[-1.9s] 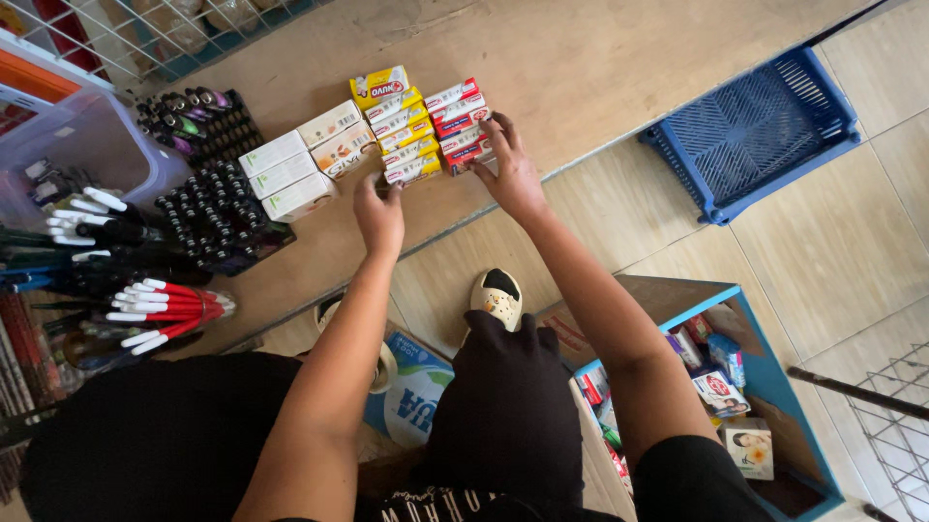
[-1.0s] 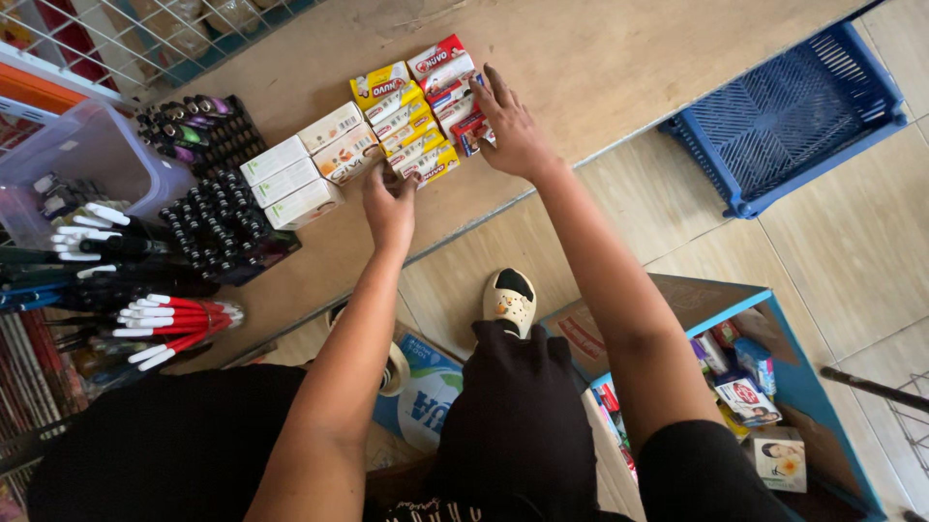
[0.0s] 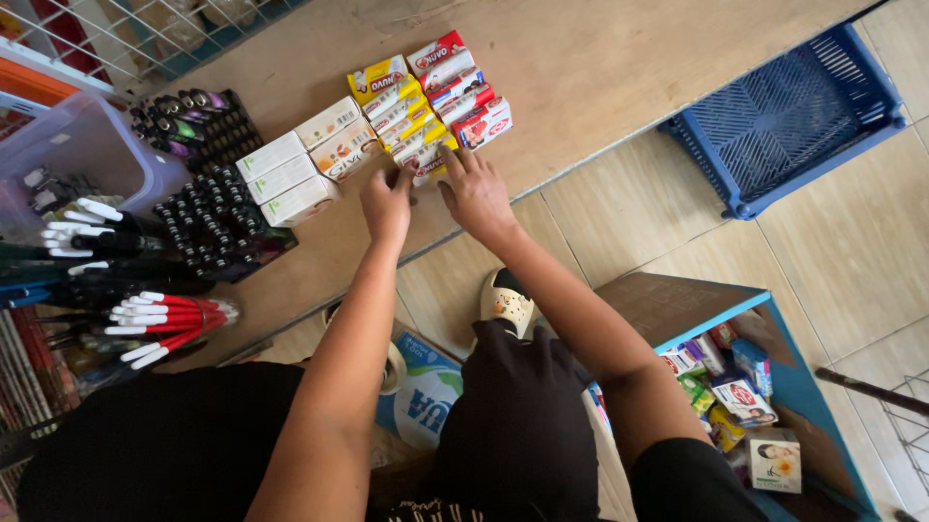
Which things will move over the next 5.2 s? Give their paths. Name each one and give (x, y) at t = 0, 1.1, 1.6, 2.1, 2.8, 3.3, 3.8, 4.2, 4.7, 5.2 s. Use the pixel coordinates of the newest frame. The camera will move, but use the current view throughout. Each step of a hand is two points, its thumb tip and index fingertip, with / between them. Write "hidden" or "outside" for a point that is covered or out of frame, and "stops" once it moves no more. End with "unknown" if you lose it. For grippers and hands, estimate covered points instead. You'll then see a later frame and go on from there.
yellow Nuvo soap bar: (433, 160) (468, 141) stops
light blue soap bar: hidden hidden (705, 468) (705, 468) (668, 405) (659, 398) (626, 374) (642, 394) (644, 415) (643, 401)
blue Nuvo soap bar: hidden hidden (714, 381) (714, 381) (714, 381) (714, 381) (683, 331) (708, 416) (661, 421) (671, 416)
left hand: (412, 163)/(407, 178) (446, 267)/(423, 242) (683, 485)/(698, 436) (626, 434)/(654, 390) (632, 431)/(639, 387) (650, 375)/(642, 358) (624, 334)/(614, 323) (638, 338)/(641, 348) (666, 389)/(661, 378) (654, 373)/(656, 360)
right hand: (441, 187)/(442, 145) (633, 399)/(662, 372) (662, 455)/(702, 437) (639, 457)/(670, 442) (645, 393)/(667, 385) (632, 421)/(653, 414) (672, 326)/(705, 320) (722, 415)/(724, 394) (673, 398)/(686, 388) (675, 411)/(671, 389)

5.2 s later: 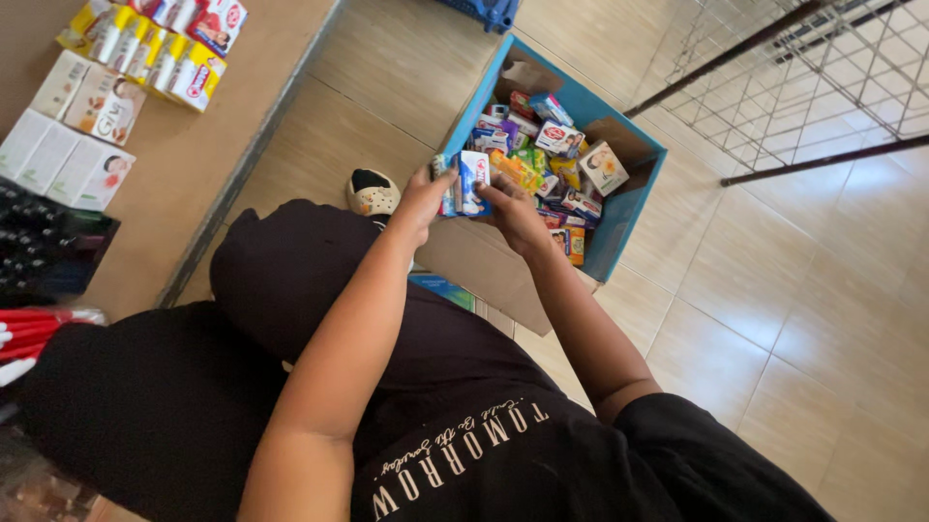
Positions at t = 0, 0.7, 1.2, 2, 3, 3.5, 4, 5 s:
light blue soap bar: (443, 186) (468, 158) (468, 158) (468, 158) hidden hidden hidden hidden
blue Nuvo soap bar: (472, 184) (446, 176) (447, 175) (443, 185) (443, 192) (437, 195) (439, 186) (251, 198)
blue and white Lifebuoy soap box: (559, 139) (554, 139) (545, 149) hidden (535, 192) (522, 196) (520, 198) (412, 167)
left hand: (454, 169)/(455, 162) (453, 181)/(452, 172) (458, 181)/(458, 174) (444, 162)/(445, 167) (449, 169)/(450, 170) (440, 168)/(446, 171) (441, 162)/(445, 167) (210, 162)/(231, 135)
right hand: (484, 186)/(477, 175) (561, 155)/(571, 133) (542, 167)/(562, 142) (571, 204)/(581, 185) (518, 187)/(537, 166) (506, 202)/(541, 166) (500, 208)/(529, 187) (413, 151)/(392, 119)

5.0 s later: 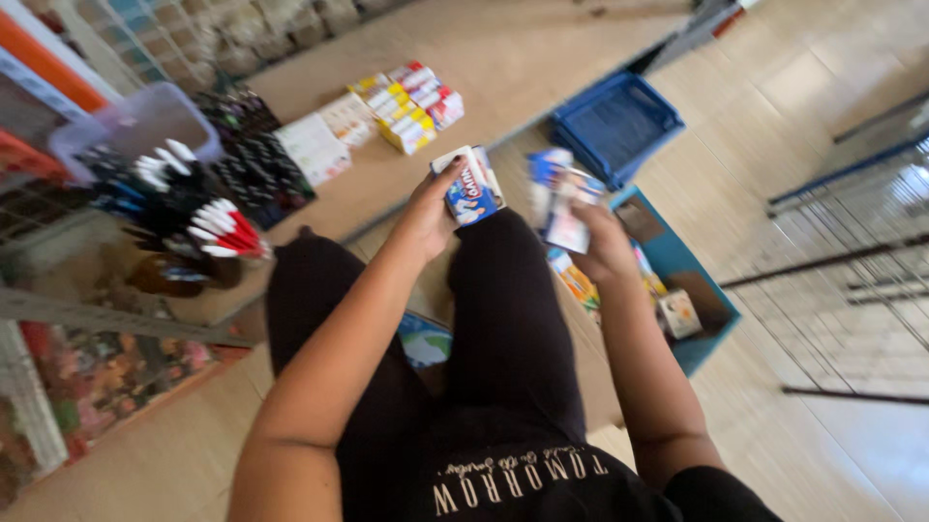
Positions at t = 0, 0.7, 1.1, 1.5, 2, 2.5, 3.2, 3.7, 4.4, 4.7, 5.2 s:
blue Nuvo soap bar: (469, 188) (387, 200) (345, 182) (344, 175) (350, 179) (352, 171) (370, 189) (366, 195) (378, 179) hidden hidden
blue and white Lifebuoy soap box: (572, 212) (404, 169) (379, 207) (370, 210) (368, 219) (367, 215) (392, 176) (389, 173) (412, 163) (385, 186) (383, 184)
blue and white Lifebuoy soap box: (483, 174) (377, 177) (358, 170) (362, 162) (360, 170) (356, 167) (366, 172) (343, 177) (347, 178) (322, 179) (337, 175)
left hand: (456, 161)/(466, 155) (341, 183)/(376, 164) (312, 187)/(342, 165) (310, 184)/(335, 165) (315, 190)/(340, 176) (296, 184)/(339, 153) (358, 186)/(363, 183) (337, 189)/(340, 177) (349, 183)/(345, 175) (330, 182)/(332, 167) (352, 183)/(346, 173)
right hand: (574, 204)/(564, 184) (420, 159)/(437, 124) (382, 217)/(387, 170) (371, 225)/(369, 166) (366, 240)/(376, 150) (370, 241)/(380, 150) (396, 184)/(383, 173) (393, 186)/(392, 164) (415, 176)/(413, 154) (391, 199)/(388, 166) (389, 196)/(391, 158)

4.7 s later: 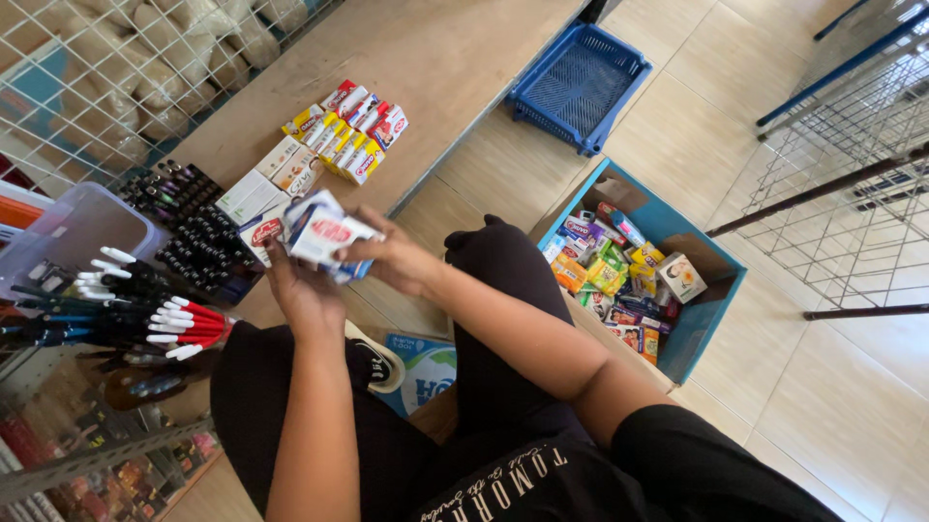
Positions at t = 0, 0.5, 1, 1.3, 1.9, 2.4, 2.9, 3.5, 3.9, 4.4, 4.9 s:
blue and white Lifebuoy soap box: (332, 236) (330, 232) (350, 201) (349, 180) (417, 105) (355, 60) (401, 86) (409, 97) (399, 102) (407, 98) (407, 98)
blue and white Lifebuoy soap box: (269, 233) (285, 223) (305, 207) (301, 184) hidden hidden (365, 78) stops
left hand: (271, 247)/(273, 224) (298, 238)/(290, 225) (313, 232)/(308, 216) (313, 217)/(303, 198) (356, 252)/(336, 231) (342, 258)/(320, 231) (339, 260)/(316, 230) (337, 255)/(315, 228) (339, 256)/(316, 228) (343, 257)/(323, 224) (395, 222)/(377, 195)
right hand: (341, 253)/(332, 212) (337, 251)/(333, 204) (362, 225)/(353, 192) (360, 212)/(347, 162) (422, 129)/(429, 111) (358, 86)/(364, 74) (408, 114)/(400, 90) (420, 128)/(412, 82) (406, 129)/(395, 92) (418, 124)/(413, 76) (547, 297)/(552, 264)

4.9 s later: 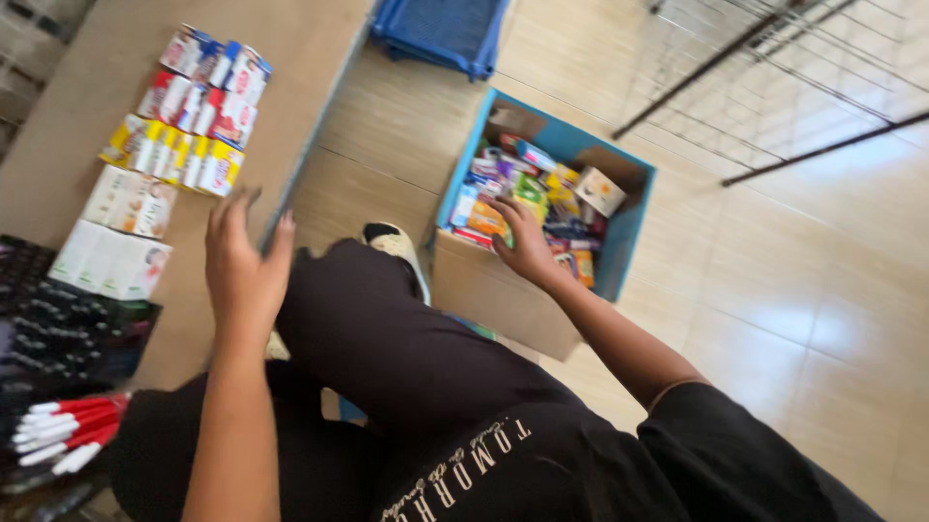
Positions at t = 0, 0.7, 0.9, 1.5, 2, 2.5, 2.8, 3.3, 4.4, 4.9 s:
blue Lifebuoy and purple soap bunch: hidden hidden hidden (510, 151) (513, 197) (427, 209) (436, 202) (407, 143) (422, 144) (402, 142)
left hand: (292, 222)/(259, 195) (458, 205)/(441, 192) (460, 226)/(441, 205) (466, 226)/(446, 211) (473, 199)/(468, 191) (419, 198)/(427, 192) (416, 196)/(434, 185) (382, 133)/(411, 129) (410, 138)/(422, 137) (383, 138)/(403, 131)
right hand: (496, 235)/(491, 199) (509, 213)/(514, 198) (492, 179)/(505, 141) (496, 191)/(515, 164) (519, 206)/(510, 187) (483, 249)/(487, 209) (515, 276)/(537, 233) (531, 267)/(549, 250) (559, 250)/(566, 228) (548, 253)/(560, 235)

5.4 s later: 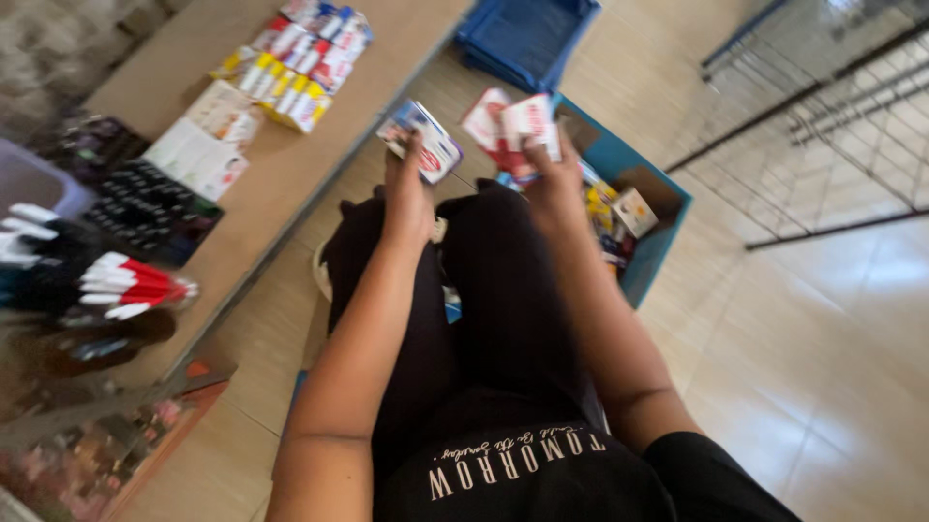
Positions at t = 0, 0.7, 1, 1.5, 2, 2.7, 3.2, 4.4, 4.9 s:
blue Lifebuoy and purple soap bunch: (420, 141) (379, 157) (379, 158) (382, 164) (387, 167) (236, 150) (201, 142) (194, 145) (172, 159)
red Lifebuoy soap box: (491, 122) (400, 157) (406, 164) (406, 174) (411, 174) (350, 103) (332, 107) (321, 102) (321, 102)
red Lifebuoy soap box: (531, 130) (433, 166) (463, 156) (444, 170) (441, 173) (360, 109) (348, 121) (340, 121) (338, 108)
left hand: (412, 141)/(411, 128) (401, 165)/(376, 142) (392, 168)/(375, 143) (399, 174)/(378, 149) (388, 168)/(389, 157) (215, 146)/(232, 134) (184, 140)/(196, 135) (178, 142)/(185, 150) (157, 154)/(168, 161)
right hand: (527, 142)/(526, 124) (432, 166)/(427, 153) (466, 152)/(460, 133) (445, 175)/(436, 145) (450, 171)/(424, 158) (352, 121)/(350, 96) (362, 123)/(350, 78) (341, 125)/(339, 73) (323, 148)/(330, 144)

